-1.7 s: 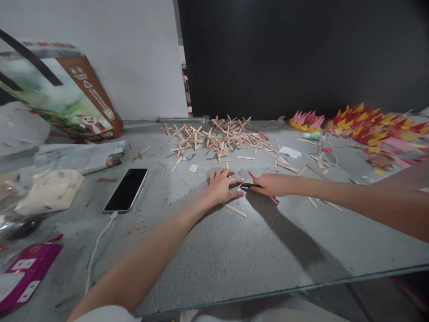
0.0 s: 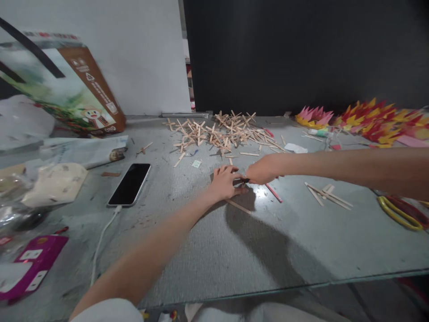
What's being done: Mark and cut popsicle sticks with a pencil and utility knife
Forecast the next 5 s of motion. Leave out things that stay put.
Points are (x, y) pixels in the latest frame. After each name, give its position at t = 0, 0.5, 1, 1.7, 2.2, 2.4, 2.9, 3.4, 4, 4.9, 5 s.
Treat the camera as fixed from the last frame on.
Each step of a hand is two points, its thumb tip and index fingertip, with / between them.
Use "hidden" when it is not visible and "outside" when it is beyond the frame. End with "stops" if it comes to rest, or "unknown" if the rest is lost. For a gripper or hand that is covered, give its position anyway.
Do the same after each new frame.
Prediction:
yellow and black utility knife: (244, 181) (250, 181) (244, 180) (246, 180) (239, 181) (240, 180) (240, 180) (257, 184) (263, 176) (257, 183) (256, 183)
short popsicle stick piece: (239, 185) (243, 182) (240, 184) (241, 185) (238, 185) (238, 184) (241, 184) (246, 182) (245, 185) (239, 169) (239, 169)
left hand: (249, 190)/(245, 180) (248, 191)/(245, 177) (248, 190)/(245, 178) (247, 190)/(244, 178) (247, 190)/(243, 178) (247, 189)/(244, 178) (246, 190)/(244, 176) (247, 193)/(248, 177) (235, 188)/(235, 189) (248, 173)/(239, 171) (248, 173)/(239, 171)
right hand: (253, 184)/(260, 186) (255, 185)/(259, 189) (247, 182)/(253, 181) (253, 186)/(258, 186) (243, 178)/(244, 179) (252, 182)/(252, 184) (240, 183)/(247, 180) (257, 185)/(265, 194) (263, 180)/(258, 175) (256, 185)/(247, 178) (256, 185)/(248, 177)

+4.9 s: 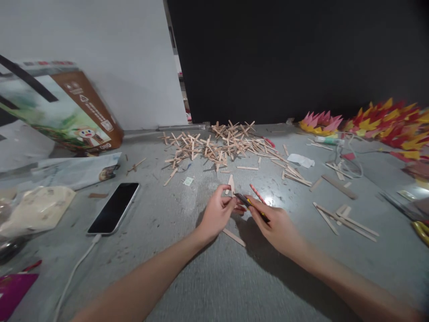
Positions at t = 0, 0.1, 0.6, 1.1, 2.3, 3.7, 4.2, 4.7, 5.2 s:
yellow and black utility knife: (253, 207) (253, 207) (253, 207) (254, 208) (255, 207) (271, 201) (270, 199) (267, 206) (262, 212)
short popsicle stick piece: (233, 191) (233, 191) (233, 191) (235, 191) (231, 193) (234, 187) (241, 199) (242, 202) (242, 204)
left hand: (241, 197)/(233, 192) (242, 197)/(233, 192) (243, 199)/(235, 190) (241, 200)/(237, 190) (238, 203)/(236, 188) (236, 196)/(234, 191) (241, 207)/(232, 211) (239, 207)/(245, 199) (244, 214)/(245, 202)
right hand: (252, 210)/(243, 199) (252, 210)/(244, 198) (252, 212)/(244, 199) (251, 212)/(243, 200) (251, 211)/(243, 205) (267, 195)/(261, 200) (266, 197)/(260, 190) (265, 207)/(254, 196) (262, 214)/(250, 209)

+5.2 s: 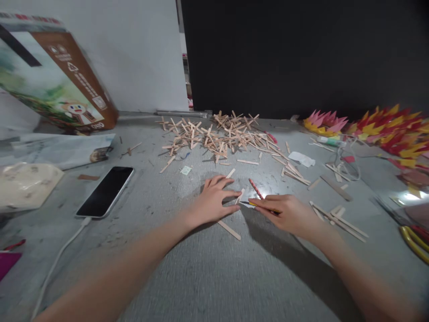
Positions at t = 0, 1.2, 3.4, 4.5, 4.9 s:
yellow and black utility knife: (259, 207) (241, 197) (233, 194) (232, 196) (239, 199)
short popsicle stick piece: (239, 198) (236, 200) (230, 199) (230, 199) (237, 193)
right hand: (259, 209)/(247, 203) (256, 201)/(248, 202) (246, 196)/(244, 195) (246, 198)/(241, 200) (252, 208)/(248, 205)

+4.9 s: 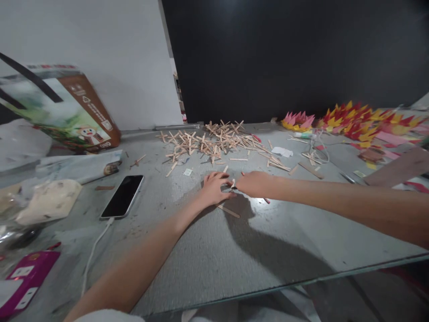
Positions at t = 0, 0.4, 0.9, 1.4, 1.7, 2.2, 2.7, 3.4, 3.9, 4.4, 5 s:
yellow and black utility knife: (235, 188) (233, 186) (247, 185) (249, 188) (247, 191) (247, 192) (245, 193) (240, 192) (245, 193) (233, 189) (246, 191)
short popsicle stick piece: (233, 184) (229, 182) (226, 184) (225, 178) (225, 178) (226, 178) stops
left hand: (235, 195)/(233, 186) (232, 191)/(229, 179) (231, 192)/(230, 177) (231, 187)/(227, 172) (231, 186)/(224, 172) (231, 187)/(225, 172) (231, 187)/(228, 173) (230, 185)/(225, 171) (229, 187)/(229, 174) stops
right hand: (245, 193)/(243, 191) (241, 189)/(242, 188) (248, 189)/(243, 182) (248, 192)/(239, 181) (245, 194)/(235, 183) (245, 195)/(235, 183) (244, 196)/(235, 186) (243, 198)/(235, 185) (243, 195)/(235, 186) (246, 202)/(235, 189) (245, 193)/(237, 187)

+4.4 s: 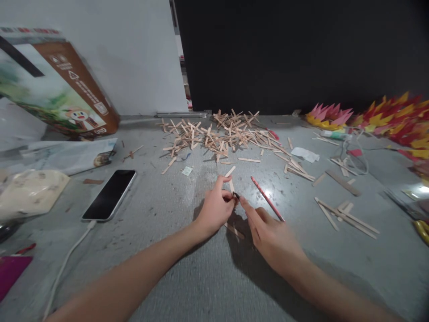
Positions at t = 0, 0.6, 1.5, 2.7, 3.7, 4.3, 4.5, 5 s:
yellow and black utility knife: (239, 200) (257, 208) (257, 206) (271, 199) (258, 202) (240, 196) (232, 199) (233, 199)
short popsicle stick piece: (232, 187) (234, 187) (234, 188) (237, 198) (237, 199) stops
left hand: (236, 199)/(233, 182) (237, 199)/(237, 181) (237, 201)/(236, 181) (245, 212)/(240, 188) (244, 213)/(241, 190) (243, 214)/(241, 193) (243, 213)/(242, 188) (243, 214)/(242, 193)
right hand: (254, 220)/(241, 201) (255, 211)/(245, 200) (253, 208)/(246, 199) (264, 202)/(257, 190) (259, 204)/(248, 199) (251, 194)/(254, 200) (245, 192)/(237, 199) (244, 193)/(244, 201)

